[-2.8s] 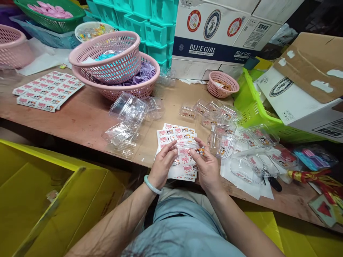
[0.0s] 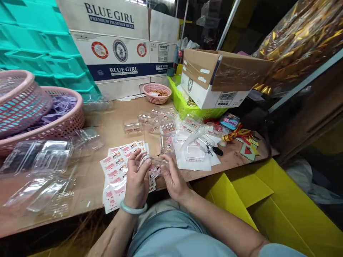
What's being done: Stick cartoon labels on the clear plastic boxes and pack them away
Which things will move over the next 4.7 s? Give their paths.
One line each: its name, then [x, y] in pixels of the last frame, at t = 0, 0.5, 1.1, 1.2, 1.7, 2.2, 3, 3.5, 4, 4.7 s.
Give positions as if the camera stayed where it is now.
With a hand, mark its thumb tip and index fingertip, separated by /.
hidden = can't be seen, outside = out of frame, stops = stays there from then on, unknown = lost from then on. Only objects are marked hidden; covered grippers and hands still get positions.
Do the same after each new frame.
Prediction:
clear plastic box with cartoon label: [154, 168] [188, 171] [187, 168] [188, 166] [180, 181] [174, 189] [117, 186] [117, 181] [157, 171] [176, 136]
clear plastic box with cartoon label: [194, 151] [194, 151] [194, 151] [206, 144] [181, 167] [174, 166] [127, 155] [130, 149] [159, 143] [171, 126]
clear plastic box with cartoon label: [167, 141] [167, 141] [167, 141] [167, 141] [167, 141] [167, 141] [165, 142] [164, 145] [199, 115] [194, 118]
left hand: [149, 160]/[141, 150] [187, 156]/[184, 152] [185, 149]/[186, 149] [185, 147]/[186, 148] [177, 157]/[187, 156] [175, 160]/[167, 150] [111, 160]/[110, 148] [113, 156]/[111, 145] [155, 145]/[152, 138] [173, 121]/[166, 120]
right hand: [164, 167]/[161, 157] [194, 161]/[196, 146] [206, 147]/[213, 135] [207, 146]/[215, 135] [190, 170]/[196, 151] [190, 175]/[185, 153] [160, 149]/[173, 132] [162, 151]/[175, 133] [197, 121]/[210, 104] [195, 125]/[200, 107]

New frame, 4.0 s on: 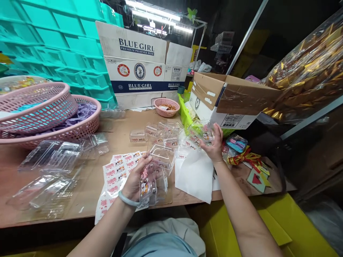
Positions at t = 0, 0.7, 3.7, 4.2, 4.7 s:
clear plastic box with cartoon label: [152, 187] [177, 152] [148, 184] [133, 202] hidden
clear plastic box with cartoon label: [161, 156] [171, 142] [156, 173] [128, 190] [79, 220]
clear plastic box with cartoon label: [203, 133] [198, 136] [197, 139] [175, 147] outside
left hand: [154, 160]/[153, 152] [176, 137]/[170, 135] [144, 165]/[145, 164] [122, 181]/[131, 183] unknown
right hand: [200, 140]/[214, 124] [198, 143]/[204, 126] [197, 142]/[200, 134] [194, 149]/[181, 135] outside

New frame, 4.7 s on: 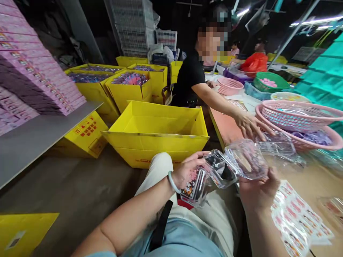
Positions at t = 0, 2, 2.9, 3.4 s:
left hand: [204, 161]/[209, 155] [253, 141]/[255, 141] outside outside
right hand: [269, 167]/[255, 148] [239, 155]/[240, 150] outside outside

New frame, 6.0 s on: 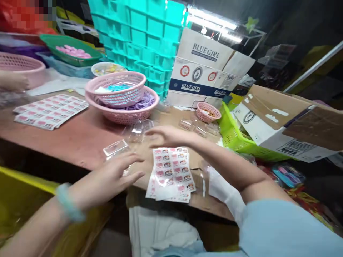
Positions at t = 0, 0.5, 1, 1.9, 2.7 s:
small clear plastic box: hidden hidden [188, 115] [185, 132] [165, 156]
rounded clear plastic box: [216, 164] [216, 164] [216, 164] [216, 164] [207, 169]
left hand: [137, 175]/[142, 159] [192, 127]/[194, 118] [187, 110]/[191, 117] [177, 126]/[185, 129] [157, 153]/[169, 149]
right hand: [152, 148]/[148, 137] [203, 124]/[210, 116] [195, 120]/[199, 110] [221, 163]/[217, 143] [207, 189]/[210, 165]

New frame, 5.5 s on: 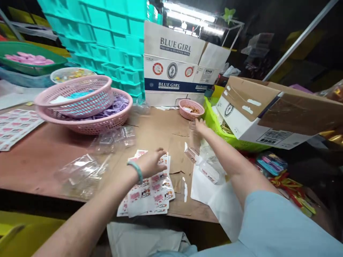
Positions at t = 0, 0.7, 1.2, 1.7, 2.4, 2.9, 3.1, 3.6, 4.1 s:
small labelled clear box: [209, 171] [209, 171] [211, 164] [9, 212] hidden hidden hidden hidden hidden
left hand: [167, 168]/[169, 155] [198, 144]/[198, 149] [191, 147]/[199, 152] unknown
right hand: [188, 131]/[191, 120] [225, 170]/[219, 163] [210, 168]/[212, 165] unknown

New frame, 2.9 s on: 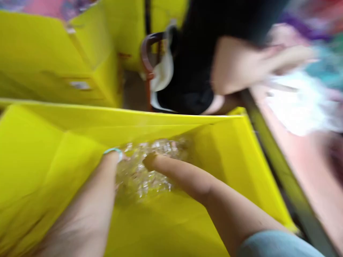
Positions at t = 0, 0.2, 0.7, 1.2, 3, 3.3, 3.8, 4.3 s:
right hand: [147, 171]/[148, 166] [189, 172]/[183, 169] unknown

